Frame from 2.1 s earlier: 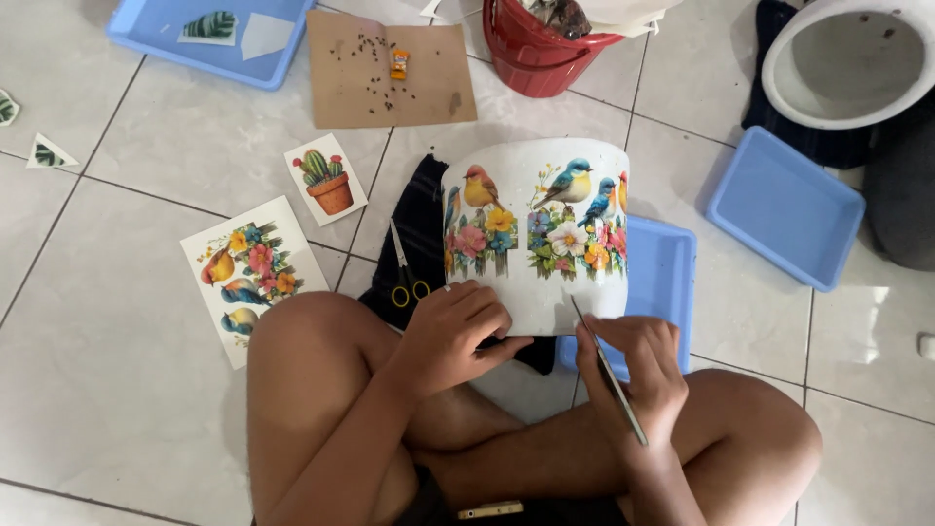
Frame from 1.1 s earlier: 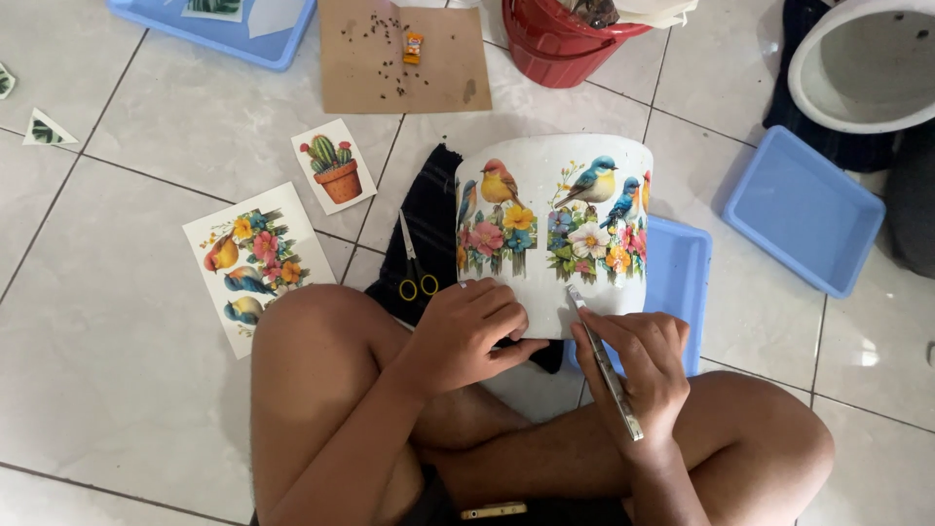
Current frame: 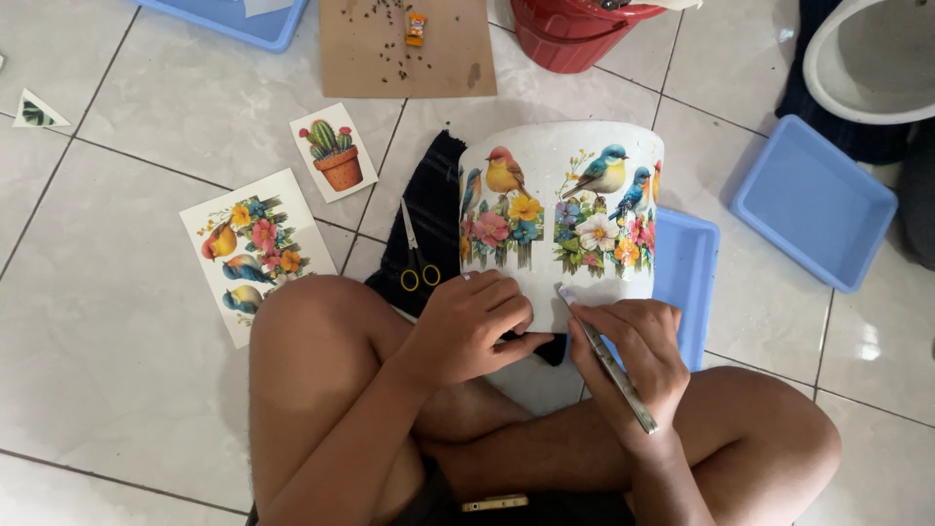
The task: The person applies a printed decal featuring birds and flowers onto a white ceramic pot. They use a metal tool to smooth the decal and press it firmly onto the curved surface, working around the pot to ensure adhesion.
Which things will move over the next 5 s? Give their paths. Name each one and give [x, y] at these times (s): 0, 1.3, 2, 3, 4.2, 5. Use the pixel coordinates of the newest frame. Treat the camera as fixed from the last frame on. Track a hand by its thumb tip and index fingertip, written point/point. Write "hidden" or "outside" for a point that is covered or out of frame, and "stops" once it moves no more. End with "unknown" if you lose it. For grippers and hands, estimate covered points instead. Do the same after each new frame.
slim metal craft knife: [608, 361] [604, 344] [614, 350] [736, 323] [636, 290] [647, 285]
left hand: [551, 331]/[509, 330] [548, 327]/[515, 328] [545, 328]/[517, 326] [552, 339]/[548, 269] [535, 303]/[546, 264] [535, 298]/[547, 254]
right hand: [573, 321]/[577, 314] [567, 304]/[572, 298] [567, 311]/[571, 305] [729, 292]/[720, 288] [602, 267]/[594, 267] [615, 261]/[609, 257]

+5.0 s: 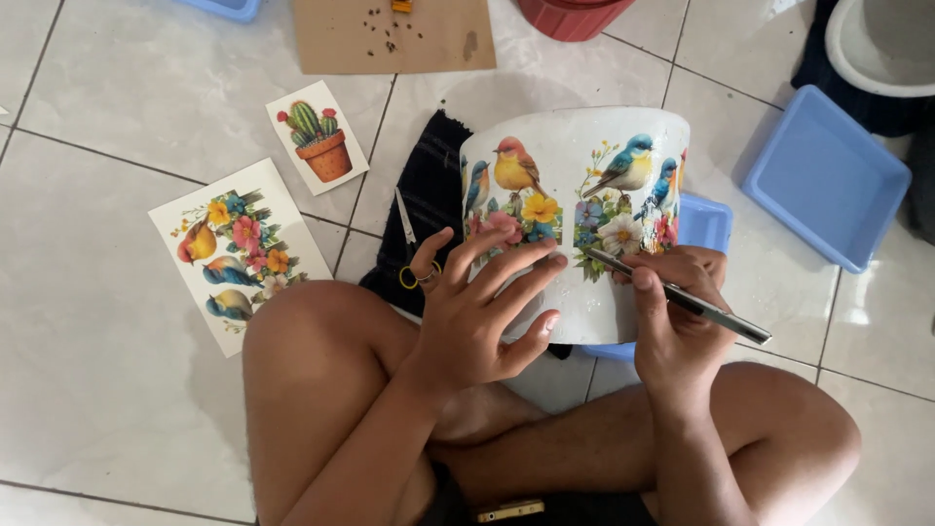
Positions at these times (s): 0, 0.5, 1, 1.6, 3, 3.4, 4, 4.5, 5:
white ceramic pot with bird and flower decals: [573, 222] [572, 223] [573, 227] [570, 235] [554, 248] stops
slim metal craft knife: [676, 295] [667, 291] [719, 294] [762, 327] [617, 240] [621, 267] [623, 288] [637, 297] [644, 305]
left hand: [556, 315]/[568, 266] [550, 309]/[560, 261] [563, 311]/[570, 260] [549, 131]/[568, 105] [573, 150]/[568, 159] stops
right hand: [641, 269]/[633, 262] [628, 271]/[616, 261] [698, 261]/[685, 248] [728, 282]/[723, 265] [590, 223]/[597, 189] [598, 250]/[601, 222] [599, 270]/[602, 242] [613, 282]/[612, 259] [622, 293]/[616, 271]

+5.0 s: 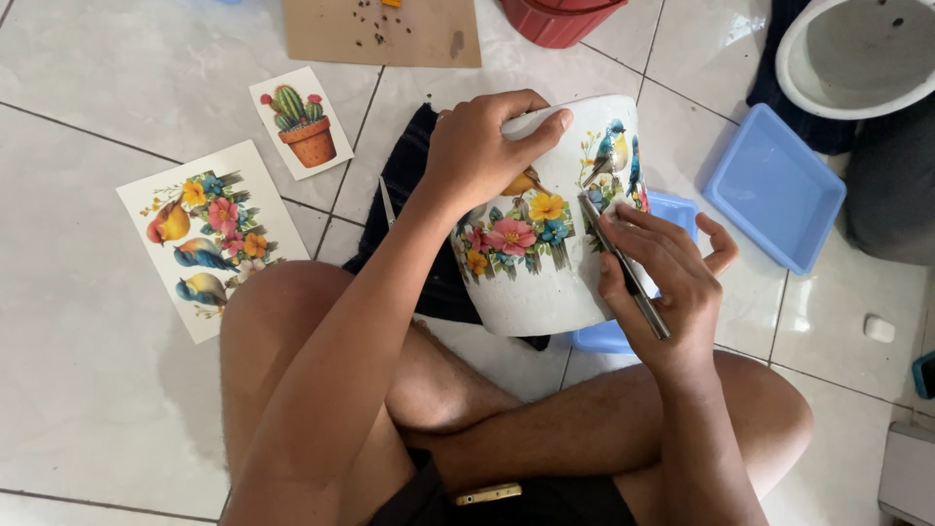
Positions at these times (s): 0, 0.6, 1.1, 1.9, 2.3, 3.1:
slim metal craft knife: [624, 266] [621, 273] [622, 280] [626, 287] [630, 303] [670, 306]
left hand: [566, 113]/[553, 136] [565, 114]/[558, 125] [566, 114]/[558, 135] [566, 114]/[559, 131] [566, 114]/[558, 132] [573, 288]/[600, 281]
right hand: [603, 255]/[599, 234] [603, 261]/[599, 242] [603, 265]/[601, 248] [606, 270]/[603, 254] [606, 287]/[606, 271] [663, 289]/[665, 259]

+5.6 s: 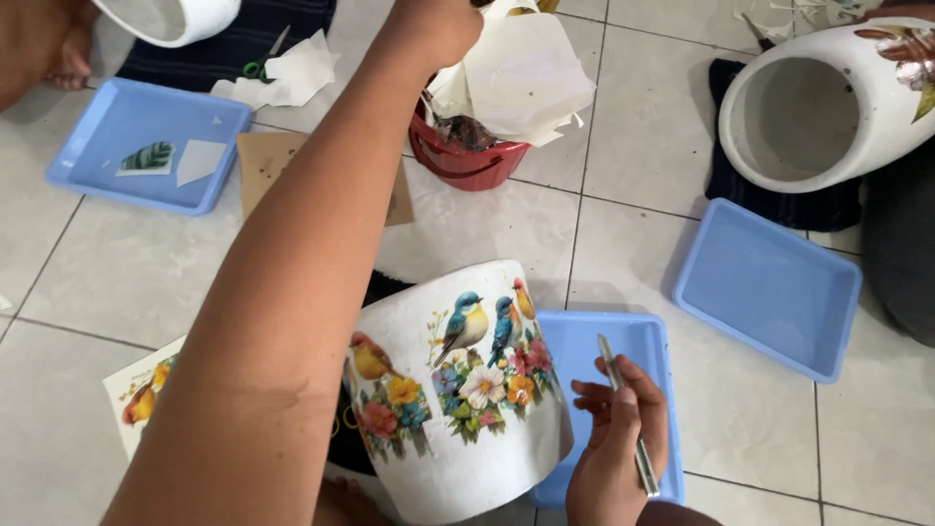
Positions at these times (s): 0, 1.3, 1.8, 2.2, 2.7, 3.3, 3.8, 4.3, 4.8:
white ceramic pot with bird and flower decals: [456, 389] [433, 382] [446, 369] [419, 377] [426, 363] [435, 355] [454, 373] [447, 376] [455, 390]
slim metal craft knife: [627, 415] [611, 448] [634, 442] [629, 445] [575, 438] [549, 446] [585, 465] [570, 445] [662, 461]
left hand: outside [477, 511]/[421, 441] [502, 499]/[440, 412] [423, 523]/[352, 408] [268, 382]/[263, 346] [246, 362]/[353, 354] [250, 414]/[242, 367] outside/[254, 422] [463, 525]/[452, 455]
right hand: [626, 391]/[620, 363] [598, 415]/[591, 409] [626, 407]/[609, 386] [610, 413]/[599, 392] [549, 405]/[540, 381] [527, 414]/[505, 402] [565, 440]/[558, 419] [543, 422]/[525, 418] [649, 436]/[646, 419]

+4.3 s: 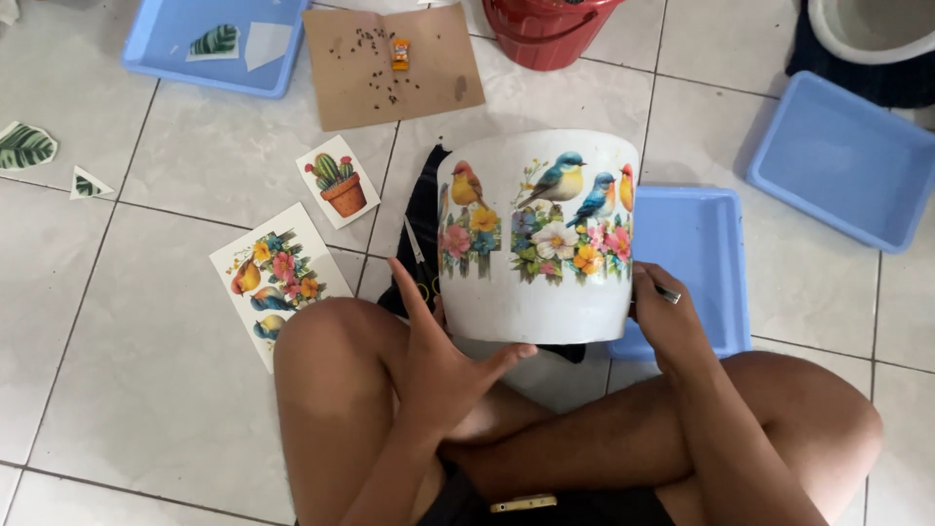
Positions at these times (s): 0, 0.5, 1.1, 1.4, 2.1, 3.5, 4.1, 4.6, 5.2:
white ceramic pot with bird and flower decals: [536, 237] [552, 236] [563, 228] [551, 227] [533, 229] stops
slim metal craft knife: [660, 289] [757, 292] [780, 296] [674, 342] [630, 329] [628, 341] [624, 334] [660, 284] [640, 274]
left hand: [530, 346]/[381, 259] [575, 344]/[580, 269] [571, 330]/[610, 283] [551, 328]/[574, 286] [540, 341]/[542, 292] [541, 338]/[541, 292] [543, 336]/[539, 294] [540, 339]/[547, 290] [540, 338]/[547, 291]
right hand: [636, 269]/[612, 272] [748, 268]/[739, 261] [744, 247]/[743, 243] [630, 320]/[630, 299] [587, 303]/[587, 296] [580, 319]/[578, 305] [587, 312]/[593, 304] [613, 276]/[617, 278] [592, 274]/[605, 278]

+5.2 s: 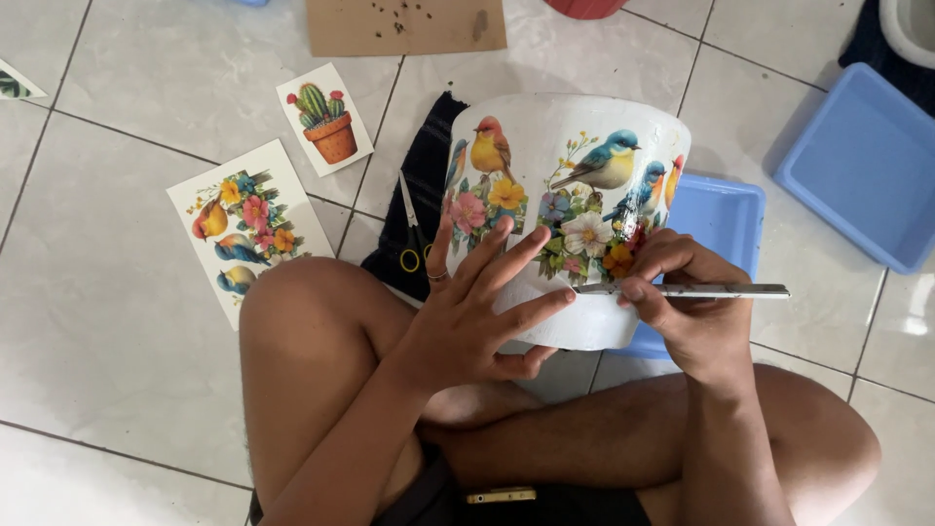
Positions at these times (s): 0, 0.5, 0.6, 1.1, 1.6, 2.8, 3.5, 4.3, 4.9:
slim metal craft knife: [682, 291] [678, 268] [677, 266] [674, 254] [682, 271] [702, 289] [687, 271] [677, 243] [675, 239]
right hand: [625, 282]/[639, 289] [624, 276]/[646, 268] [625, 274]/[646, 264] [624, 260]/[647, 255] [633, 263]/[657, 271] [657, 277]/[677, 285] [638, 263]/[659, 275] [623, 266]/[641, 250] [629, 260]/[639, 250]

